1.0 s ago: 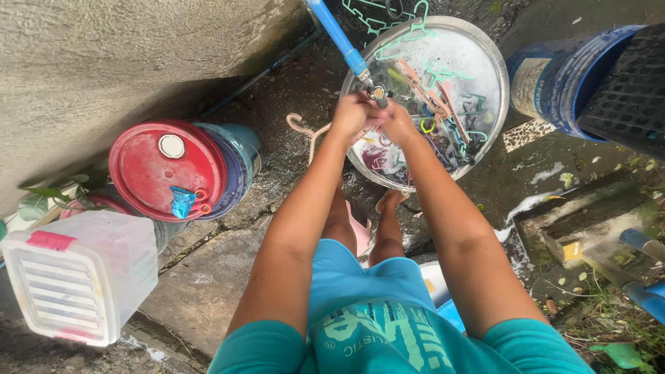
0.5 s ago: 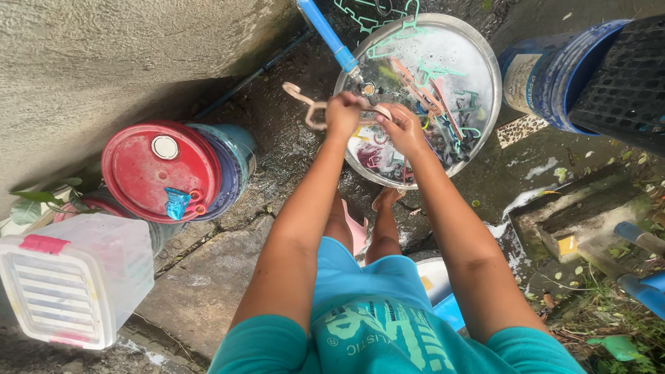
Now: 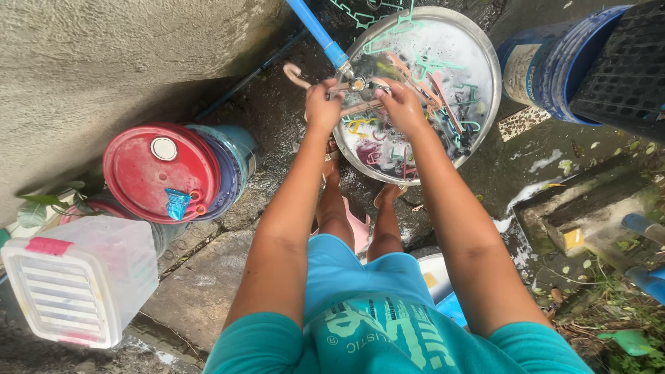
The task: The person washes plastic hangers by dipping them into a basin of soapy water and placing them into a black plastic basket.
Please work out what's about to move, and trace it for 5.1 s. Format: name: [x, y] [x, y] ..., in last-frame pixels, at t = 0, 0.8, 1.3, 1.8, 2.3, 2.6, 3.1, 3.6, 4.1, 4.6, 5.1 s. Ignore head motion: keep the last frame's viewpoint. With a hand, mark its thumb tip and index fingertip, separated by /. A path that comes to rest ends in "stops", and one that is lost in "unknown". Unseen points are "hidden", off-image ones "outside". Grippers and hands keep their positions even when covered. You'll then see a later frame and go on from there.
beige plastic hangers: [353, 100] [387, 122] [422, 140] [477, 164] [541, 188] [593, 212] hidden hidden hidden hidden hidden
metal faucet handle: [357, 84] [357, 84] [360, 79] [340, 87] stops
left hand: [343, 95]/[338, 84] [331, 80]/[334, 76] [379, 72]/[338, 57] [364, 110]/[322, 90] [377, 82]/[385, 103] [484, 58]/[513, 73] unknown
right hand: [376, 92]/[374, 81] [442, 130]/[440, 118] [482, 172]/[483, 157] [617, 222]/[603, 209] [663, 296]/[644, 283] [652, 278]/[645, 246] [570, 241]/[555, 222] [537, 230]/[519, 216] [475, 183]/[458, 177] [401, 147]/[397, 144] [370, 117]/[370, 113]

